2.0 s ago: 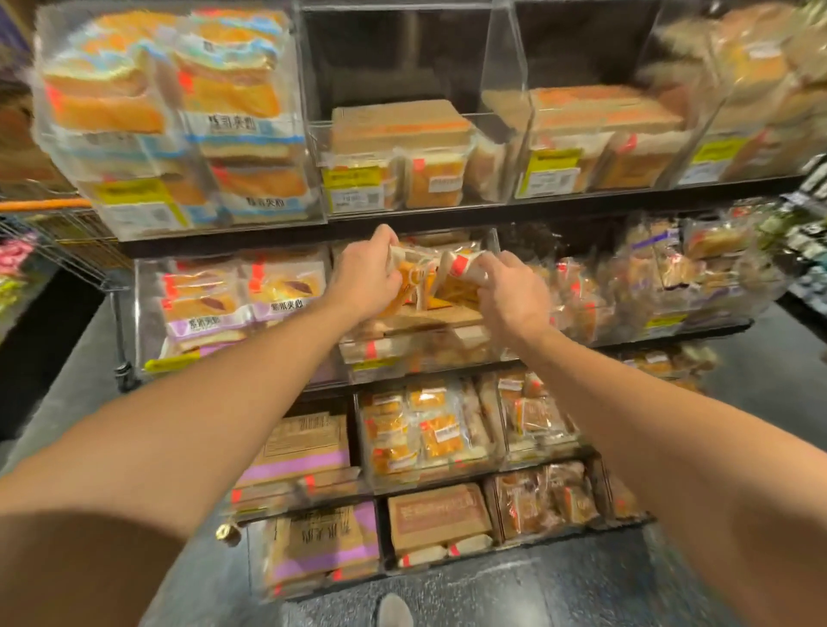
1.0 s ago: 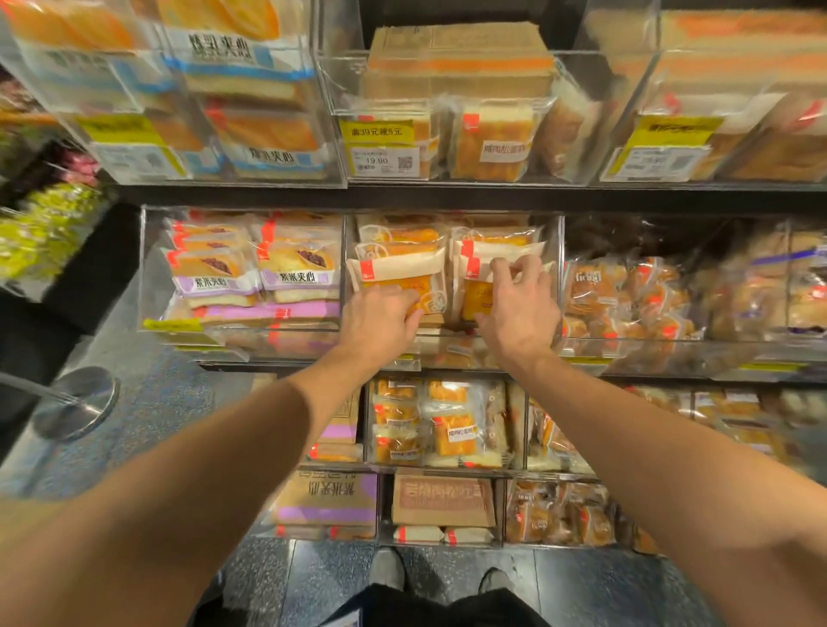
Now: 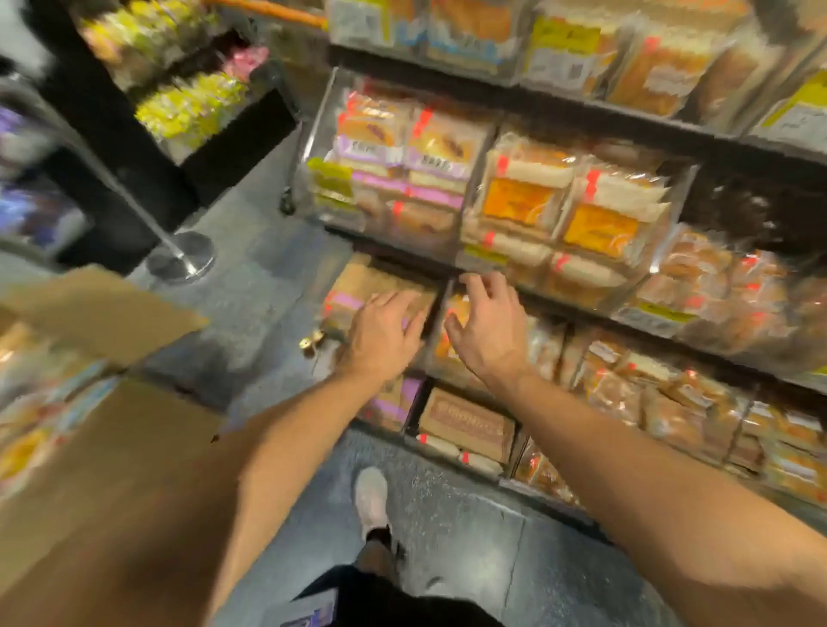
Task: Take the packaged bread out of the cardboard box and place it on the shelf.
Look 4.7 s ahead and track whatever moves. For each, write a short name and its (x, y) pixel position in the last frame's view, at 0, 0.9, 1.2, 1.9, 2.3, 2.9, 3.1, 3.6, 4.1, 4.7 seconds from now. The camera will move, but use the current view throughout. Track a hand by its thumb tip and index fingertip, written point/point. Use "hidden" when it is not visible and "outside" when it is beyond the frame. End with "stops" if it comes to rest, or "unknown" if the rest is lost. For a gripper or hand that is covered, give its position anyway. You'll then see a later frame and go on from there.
blue-label bread packet: hidden outside outside outside outside outside outside outside outside (228, 305)
blue-label bread packet: hidden outside outside outside outside (10, 481) (30, 453) outside outside (274, 322)
left hand: (418, 316)/(415, 301) outside outside outside outside outside outside outside outside (228, 281)/(207, 273)
right hand: (450, 320)/(465, 288) outside outside outside outside (13, 466)/(19, 464) (39, 439)/(44, 437) (16, 435)/(22, 423) outside (298, 334)/(316, 309)

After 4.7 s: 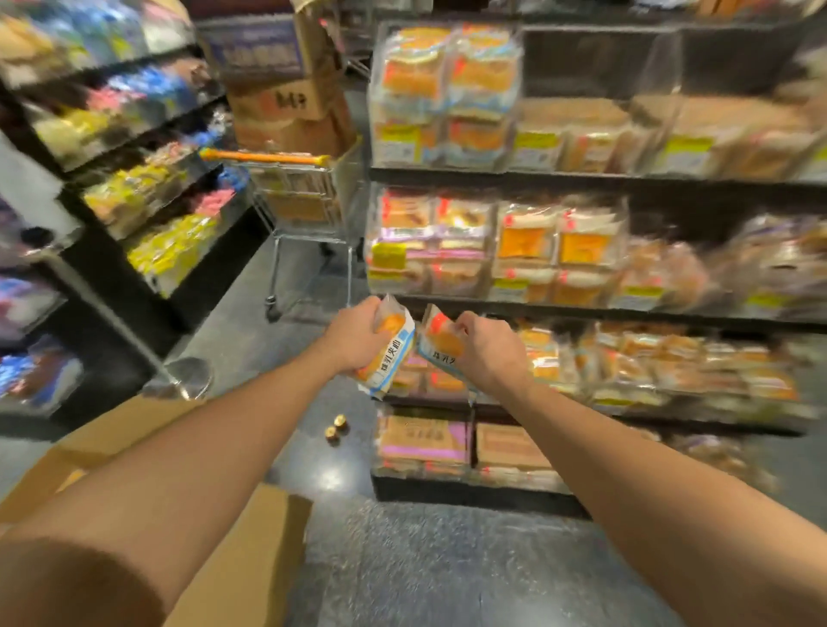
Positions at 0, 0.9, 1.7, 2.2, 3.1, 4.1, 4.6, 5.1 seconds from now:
blue-label bread packet: (386, 349) (415, 172) (410, 315) (404, 335) (400, 316) (400, 329) (400, 329) (401, 317)
blue-label bread packet: (441, 341) (451, 173) (440, 313) (435, 333) (434, 319) (441, 319) stops
left hand: (390, 329)/(378, 325) (407, 162)/(406, 156) (394, 326)/(412, 314) (399, 344)/(406, 338) (408, 325)/(404, 320) (415, 334)/(410, 332) (404, 338)/(404, 331) (410, 334)/(406, 321)
right hand: (456, 347)/(457, 330) (474, 192)/(467, 175) (460, 329)/(449, 318) (454, 349)/(444, 339) (439, 322)/(444, 320) (436, 335)/(443, 324) (408, 332)/(420, 332) (420, 325)/(423, 324)

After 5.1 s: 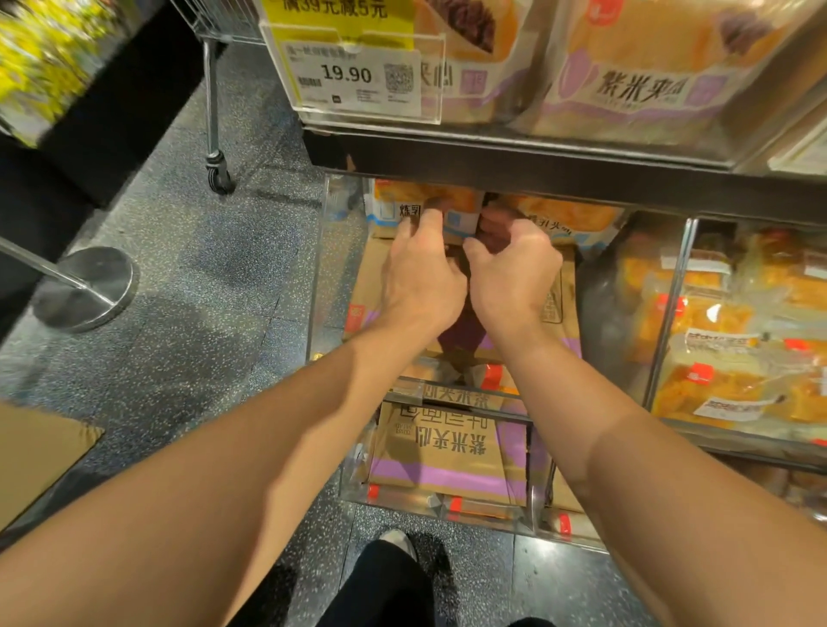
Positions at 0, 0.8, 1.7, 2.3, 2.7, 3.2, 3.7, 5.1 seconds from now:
blue-label bread packet: (424, 207) (434, 223) stops
left hand: (446, 255)/(438, 216) (427, 381)/(410, 309) unknown
right hand: (475, 231)/(483, 230) (534, 376)/(544, 305) unknown

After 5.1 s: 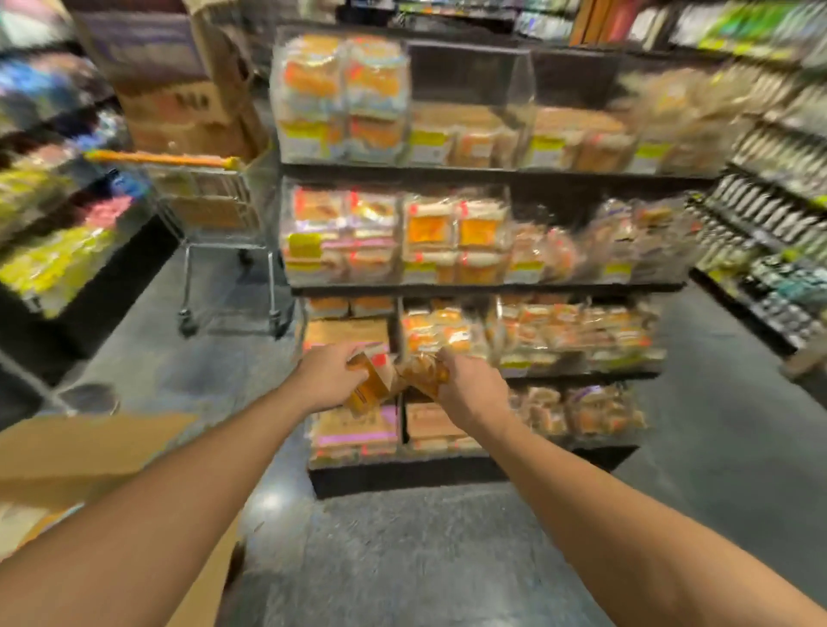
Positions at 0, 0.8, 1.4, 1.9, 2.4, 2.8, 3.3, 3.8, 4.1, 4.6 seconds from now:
orange bread packet with cream edges: (368, 381) (441, 218) (429, 236) (433, 240) (435, 239) (437, 235) (429, 245) stops
orange bread packet with cream edges: (421, 375) (479, 223) (467, 231) (470, 232) (471, 232) (474, 230) (475, 242) stops
left hand: (367, 370)/(364, 355) (429, 210)/(426, 197) (423, 231)/(418, 219) (415, 244)/(415, 217) (423, 235)/(416, 223) (427, 236)/(423, 222) (434, 254)/(428, 241) (348, 406)/(323, 393) (201, 563)/(157, 563) outside
right hand: (438, 378)/(435, 358) (502, 223)/(493, 210) (481, 226)/(470, 217) (481, 233)/(474, 225) (482, 233)/(475, 226) (468, 239)/(469, 230) (454, 257)/(454, 240) (374, 388)/(359, 366) (233, 530)/(209, 499) outside

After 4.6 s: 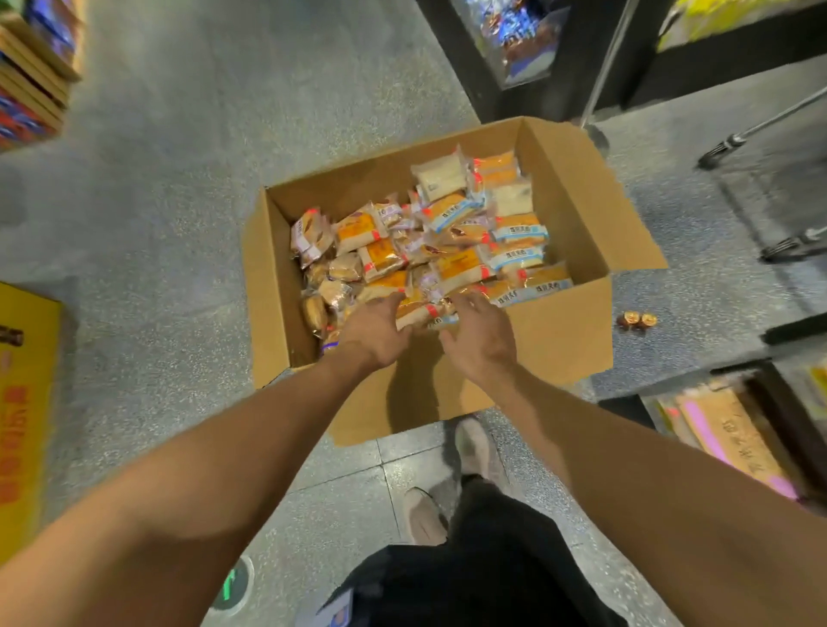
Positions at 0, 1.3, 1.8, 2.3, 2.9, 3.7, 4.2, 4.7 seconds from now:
orange bread packet with cream edges: (384, 288) (400, 261) (402, 256) (437, 228) outside outside outside outside
orange bread packet with cream edges: (461, 268) (442, 274) (447, 276) (496, 252) outside hidden hidden hidden
left hand: (415, 322)/(400, 290) (402, 265)/(379, 259) (403, 270)/(385, 256) (425, 247)/(427, 220) outside outside outside outside
right hand: (443, 326)/(453, 294) (452, 284)/(454, 258) (457, 282)/(463, 277) (498, 260)/(513, 265) outside outside unknown

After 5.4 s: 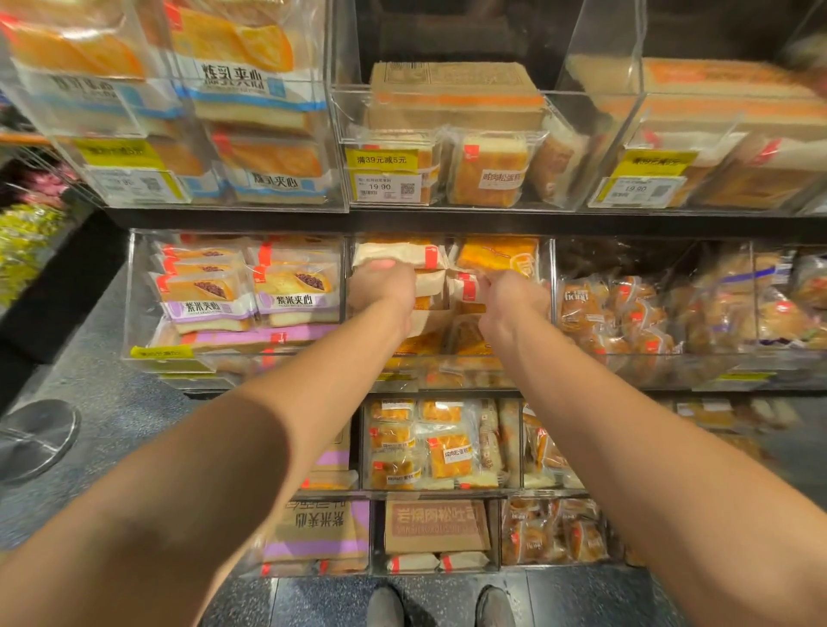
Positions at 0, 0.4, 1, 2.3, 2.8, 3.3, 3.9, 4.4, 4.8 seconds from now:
left hand: (410, 271)/(406, 263) (419, 268)/(412, 251) (379, 343)/(383, 343) outside outside outside outside outside outside
right hand: (489, 279)/(490, 278) (476, 275)/(479, 263) (423, 339)/(420, 329) outside outside outside outside outside outside

